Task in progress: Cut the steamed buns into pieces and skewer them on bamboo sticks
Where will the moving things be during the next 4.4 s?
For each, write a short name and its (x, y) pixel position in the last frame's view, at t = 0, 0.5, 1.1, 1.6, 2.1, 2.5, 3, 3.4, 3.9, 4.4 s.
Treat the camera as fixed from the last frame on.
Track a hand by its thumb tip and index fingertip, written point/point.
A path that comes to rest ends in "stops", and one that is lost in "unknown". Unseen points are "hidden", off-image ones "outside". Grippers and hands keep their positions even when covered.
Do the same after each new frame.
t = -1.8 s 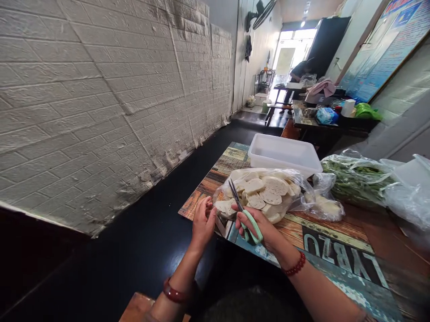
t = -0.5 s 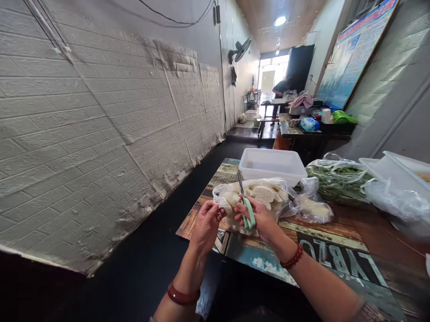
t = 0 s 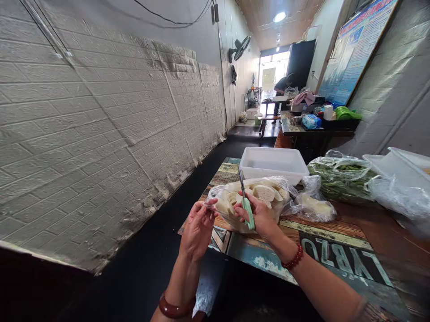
mint-green handled scissors: (245, 199) (236, 201) (228, 198) (265, 197) (299, 181) (293, 155) (377, 181) (374, 189) (339, 197) (336, 199)
large clear bag of bun slices: (250, 202) (253, 200) (253, 195) (250, 201) (259, 196) (253, 197) (259, 195) stops
small clear plastic bag: (314, 203) (314, 203) (314, 203) (314, 203) (314, 203) (314, 203) (314, 203) (314, 190) (317, 195) (314, 195)
white steamed bun: (318, 208) (318, 208) (318, 208) (318, 208) (318, 208) (318, 208) (318, 208) (320, 198) stops
left hand: (208, 204)/(207, 206) (215, 206)/(213, 208) (210, 207)/(207, 206) (210, 207)/(206, 203) (267, 212)/(272, 197) (267, 196)/(268, 178) (305, 223)/(315, 213) (327, 209)/(329, 197) (321, 211)/(320, 216) (326, 199)/(313, 191)
right hand: (233, 207)/(236, 192) (225, 214)/(225, 196) (222, 208)/(225, 196) (262, 204)/(260, 188) (291, 193)/(296, 177) (285, 163)/(290, 152) (375, 182)/(360, 177) (372, 186)/(356, 180) (329, 196)/(329, 188) (326, 195)/(327, 193)

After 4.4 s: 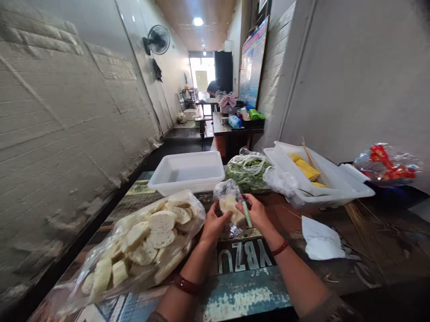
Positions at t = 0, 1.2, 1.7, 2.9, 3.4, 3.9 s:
mint-green handled scissors: (244, 204) (258, 193) (242, 206) (272, 186) (269, 190) (254, 195)
small clear plastic bag: (230, 204) (224, 213) (229, 208) (232, 205) (237, 210) (229, 212)
white steamed bun: (230, 209) (222, 215) (230, 215) (256, 196) (254, 197) (238, 205)
left hand: (233, 210)/(227, 201) (216, 203)/(212, 196) (218, 205)/(214, 195) (217, 219)/(219, 216) (232, 221)/(233, 203) (239, 235)/(232, 210)
right hand: (235, 204)/(238, 199) (247, 198)/(250, 188) (230, 214)/(236, 200) (259, 194)/(263, 188) (259, 192)/(260, 186) (243, 200)/(248, 191)

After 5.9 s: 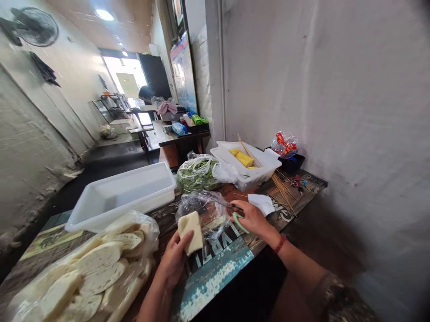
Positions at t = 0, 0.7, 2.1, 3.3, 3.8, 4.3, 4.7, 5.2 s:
mint-green handled scissors: (233, 212) (224, 206) (185, 189) (207, 195) (223, 194) (210, 228) (202, 237) (202, 237)
small clear plastic bag: (205, 213) (191, 216) (191, 216) (191, 216) (191, 216) (191, 216) (191, 216) (237, 200)
white steamed bun: (191, 232) (190, 233) (200, 214) (199, 218) (191, 209) (194, 229) (191, 236) (191, 228)
left hand: (196, 232)/(192, 224) (194, 232)/(191, 224) (201, 218)/(200, 216) (201, 220)/(199, 215) (190, 209)/(194, 202) (194, 231)/(202, 218) (191, 237)/(199, 226) (191, 227)/(195, 220)
right hand: (230, 218)/(229, 204) (223, 212)/(221, 201) (199, 190)/(187, 184) (210, 197)/(209, 188) (221, 198)/(221, 191) (214, 231)/(204, 230) (216, 234)/(206, 231) (227, 215)/(226, 203)

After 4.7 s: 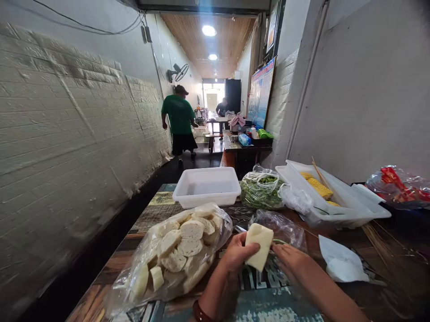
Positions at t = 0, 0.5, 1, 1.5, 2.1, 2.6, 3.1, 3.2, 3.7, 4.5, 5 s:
mint-green handled scissors: (272, 241) (272, 241) (272, 241) (272, 241) (272, 241) (272, 241) outside outside (263, 304) (237, 209) (226, 204)
large clear bag of bun slices: (176, 250) (176, 250) (176, 250) (176, 250) (176, 250) (176, 250) (176, 250) (176, 250) (176, 250) (176, 250) (179, 262)
small clear plastic bag: (279, 229) (310, 234) (306, 228) (303, 223) (302, 218) (305, 228) stops
white steamed bun: (258, 246) (258, 238) (258, 240) (258, 245) (260, 249) (264, 261) outside outside outside outside outside
left hand: (262, 248)/(265, 240) (262, 237)/(260, 231) (261, 239)/(260, 233) (261, 246)/(262, 236) (262, 251)/(265, 240) (264, 267)/(269, 249) outside/(260, 309) outside/(249, 310) outside/(184, 300) outside outside/(133, 314)
right hand: (282, 260)/(269, 249) (290, 243)/(290, 228) unknown

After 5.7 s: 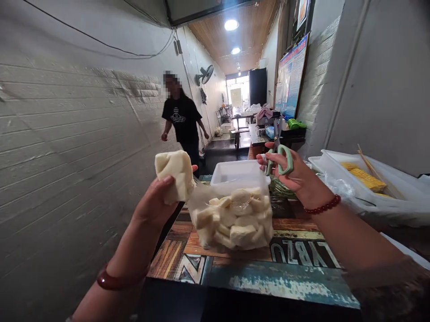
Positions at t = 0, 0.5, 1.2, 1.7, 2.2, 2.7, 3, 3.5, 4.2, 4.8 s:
mint-green handled scissors: (278, 150) (297, 176) (304, 169) (325, 184) (267, 200) (248, 193) (263, 186) (303, 234) (284, 237) (289, 231)
large clear bag of bun slices: (232, 216) (254, 218) (257, 213) (255, 215) (249, 219) (250, 217) stops
white steamed bun: (175, 175) (209, 195) (208, 187) (206, 205) (224, 264) (243, 260) (239, 260) (225, 238) (243, 234) (249, 227)
left hand: (175, 175)/(185, 161) (212, 194)/(216, 183) (211, 187)/(216, 176) (208, 204)/(208, 197) (222, 264)/(225, 248) (242, 262)/(246, 241) (238, 260)/(242, 238) (226, 234)/(229, 221) (249, 230)/(246, 221) (257, 224)/(252, 216)
right hand: (265, 154)/(267, 147) (288, 180)/(287, 173) (292, 173)/(292, 164) (309, 193)/(307, 173) (274, 209)/(265, 196) (256, 198)/(249, 189) (267, 194)/(262, 182) (305, 241)/(298, 225) (289, 265)/(275, 227) (289, 255)/(271, 219)

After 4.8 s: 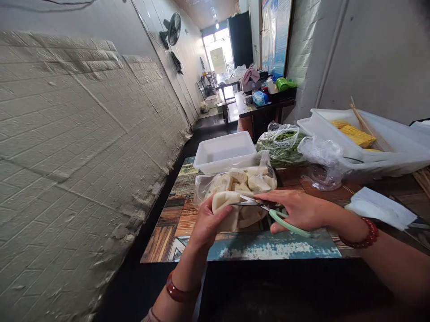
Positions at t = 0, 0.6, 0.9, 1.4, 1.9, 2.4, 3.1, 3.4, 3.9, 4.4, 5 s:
mint-green handled scissors: (267, 209) (268, 204) (266, 204) (264, 203) (264, 205) (262, 204) (252, 202) (249, 201) (248, 202) (238, 197) (269, 204)
left hand: (233, 207)/(231, 197) (237, 203)/(237, 196) (235, 201)/(234, 195) (229, 199)/(231, 195) (235, 202)/(236, 197) (228, 200)/(232, 192) (227, 197)/(231, 196) (223, 197)/(229, 196) (224, 198)/(230, 202) (220, 199)/(225, 199) (219, 213)/(219, 198)
right hand: (270, 230)/(252, 197) (270, 223)/(257, 206) (266, 218)/(259, 209) (270, 224)/(257, 198) (266, 230)/(250, 195) (263, 221)/(253, 207) (251, 220)/(247, 207) (249, 217)/(252, 212) (249, 224)/(240, 203) (239, 207)/(242, 206) (272, 231)/(258, 197)

